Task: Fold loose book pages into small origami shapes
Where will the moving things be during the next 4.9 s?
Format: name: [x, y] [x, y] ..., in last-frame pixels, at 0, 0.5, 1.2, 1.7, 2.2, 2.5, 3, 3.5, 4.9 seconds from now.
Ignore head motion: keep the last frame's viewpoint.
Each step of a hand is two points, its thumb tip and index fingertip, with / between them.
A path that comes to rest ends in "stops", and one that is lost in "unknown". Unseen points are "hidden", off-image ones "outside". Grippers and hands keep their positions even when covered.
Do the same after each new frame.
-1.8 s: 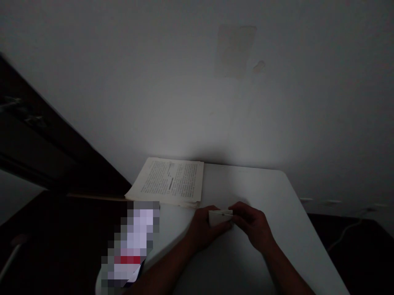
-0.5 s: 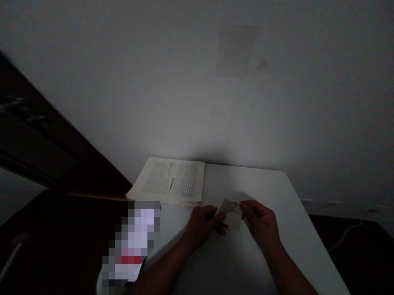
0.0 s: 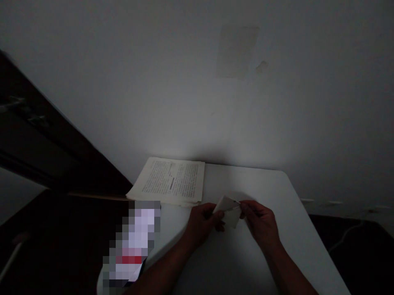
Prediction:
folded paper origami boat: [228, 211] [226, 212] [221, 217] [221, 218] [226, 220] [224, 219] [223, 220] [225, 224] [228, 214]
left hand: [224, 212]/[224, 214] [222, 209]/[222, 213] [228, 220]/[229, 216] [229, 221]/[230, 218] [228, 218]/[228, 220] [223, 218]/[222, 219] [218, 208]/[217, 212] [221, 208]/[221, 215] [224, 215]/[223, 214]
right hand: [242, 206]/[238, 205] [239, 209]/[236, 207] [234, 219]/[227, 215] [233, 221]/[226, 217] [232, 221]/[228, 220] [230, 219]/[229, 220] [232, 214]/[231, 216] [231, 213]/[231, 217] [240, 203]/[234, 208]

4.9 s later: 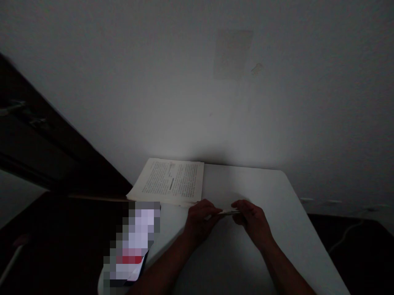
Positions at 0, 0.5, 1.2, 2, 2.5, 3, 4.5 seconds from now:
folded paper origami boat: [227, 214] [227, 215] [225, 220] [229, 220] [230, 221] [232, 220] [228, 235]
left hand: [223, 214]/[222, 214] [224, 210]/[224, 218] [220, 208]/[218, 220] [229, 216]/[228, 226] [229, 221]/[224, 241] [229, 223]/[220, 243] [223, 217]/[212, 227]
right hand: [239, 203]/[233, 207] [236, 206]/[236, 218] [230, 209]/[233, 223] [235, 206]/[235, 218] [234, 206]/[238, 220] [237, 205]/[241, 220] [230, 214]/[234, 228]

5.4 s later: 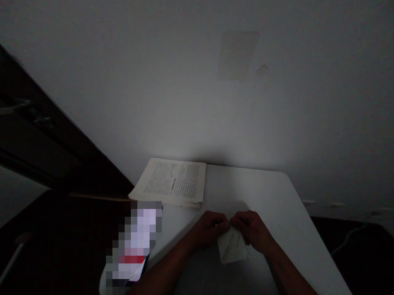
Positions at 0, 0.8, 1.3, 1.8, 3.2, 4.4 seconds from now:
folded paper origami boat: [232, 244] [228, 230] [223, 222] [223, 215] [219, 210] [228, 216]
left hand: [230, 227]/[222, 236] [231, 226]/[227, 232] [227, 217]/[222, 224] [225, 212]/[221, 221] [219, 204]/[220, 207] [223, 213]/[220, 228]
right hand: [230, 220]/[237, 235] [230, 216]/[231, 224] [229, 217]/[226, 218] [231, 216]/[229, 219] [227, 218]/[229, 212] [231, 213]/[232, 216]

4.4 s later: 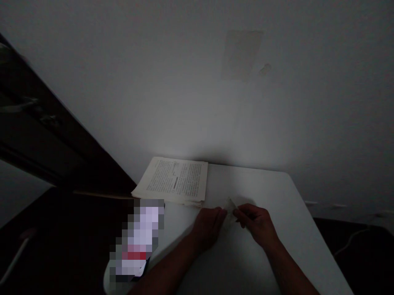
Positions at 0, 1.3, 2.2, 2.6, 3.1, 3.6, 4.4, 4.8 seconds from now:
folded paper origami boat: [230, 215] [233, 217] [227, 214] [229, 226] [229, 229] [227, 225] [230, 211] [229, 218]
left hand: [225, 211]/[223, 226] [227, 211]/[221, 226] [224, 212]/[220, 208] [228, 214]/[226, 219] [229, 214]/[226, 220] [226, 210]/[226, 215] [216, 202]/[219, 205] [228, 213]/[229, 209]
right hand: [234, 212]/[234, 215] [240, 217]/[241, 221] [236, 211]/[236, 215] [233, 215]/[232, 219] [231, 216]/[229, 220] [231, 214]/[231, 218] [243, 206]/[241, 204] [234, 214]/[233, 215]

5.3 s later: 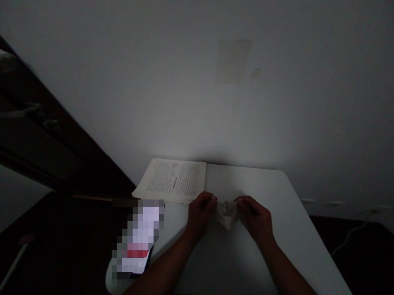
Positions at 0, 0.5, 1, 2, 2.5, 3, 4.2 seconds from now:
folded paper origami boat: [227, 214] [228, 203] [228, 198] [227, 204] [228, 205] [226, 205] [230, 208]
left hand: [215, 200]/[216, 203] [206, 195]/[207, 195] [202, 194]/[203, 193] [205, 198]/[205, 201] [207, 200]/[210, 199] [212, 207]/[213, 209] [220, 212]/[222, 211]
right hand: [240, 204]/[237, 203] [250, 199]/[246, 196] [255, 198]/[252, 195] [246, 201]/[248, 204] [247, 202]/[246, 197] [237, 208]/[238, 210] [240, 211]/[239, 212]

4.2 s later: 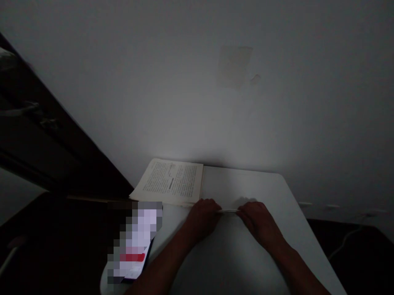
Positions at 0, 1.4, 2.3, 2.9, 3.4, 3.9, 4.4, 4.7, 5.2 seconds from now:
folded paper origami boat: [228, 211] [230, 225] [229, 227] [229, 222] [229, 222] [230, 222] [232, 215] [233, 211] [224, 215]
left hand: [219, 215]/[221, 214] [228, 229]/[226, 234] [225, 225]/[224, 226] [223, 220]/[221, 221] [222, 223]/[222, 219] [224, 230]/[225, 218] [229, 231]/[225, 204] [229, 219]/[226, 207] [221, 212]/[220, 220]
right hand: [238, 214]/[238, 215] [232, 228]/[231, 231] [234, 224]/[233, 227] [237, 219]/[236, 221] [235, 221]/[235, 220] [232, 227]/[232, 222] [239, 217]/[239, 208] [237, 223]/[237, 212] [227, 212]/[225, 217]

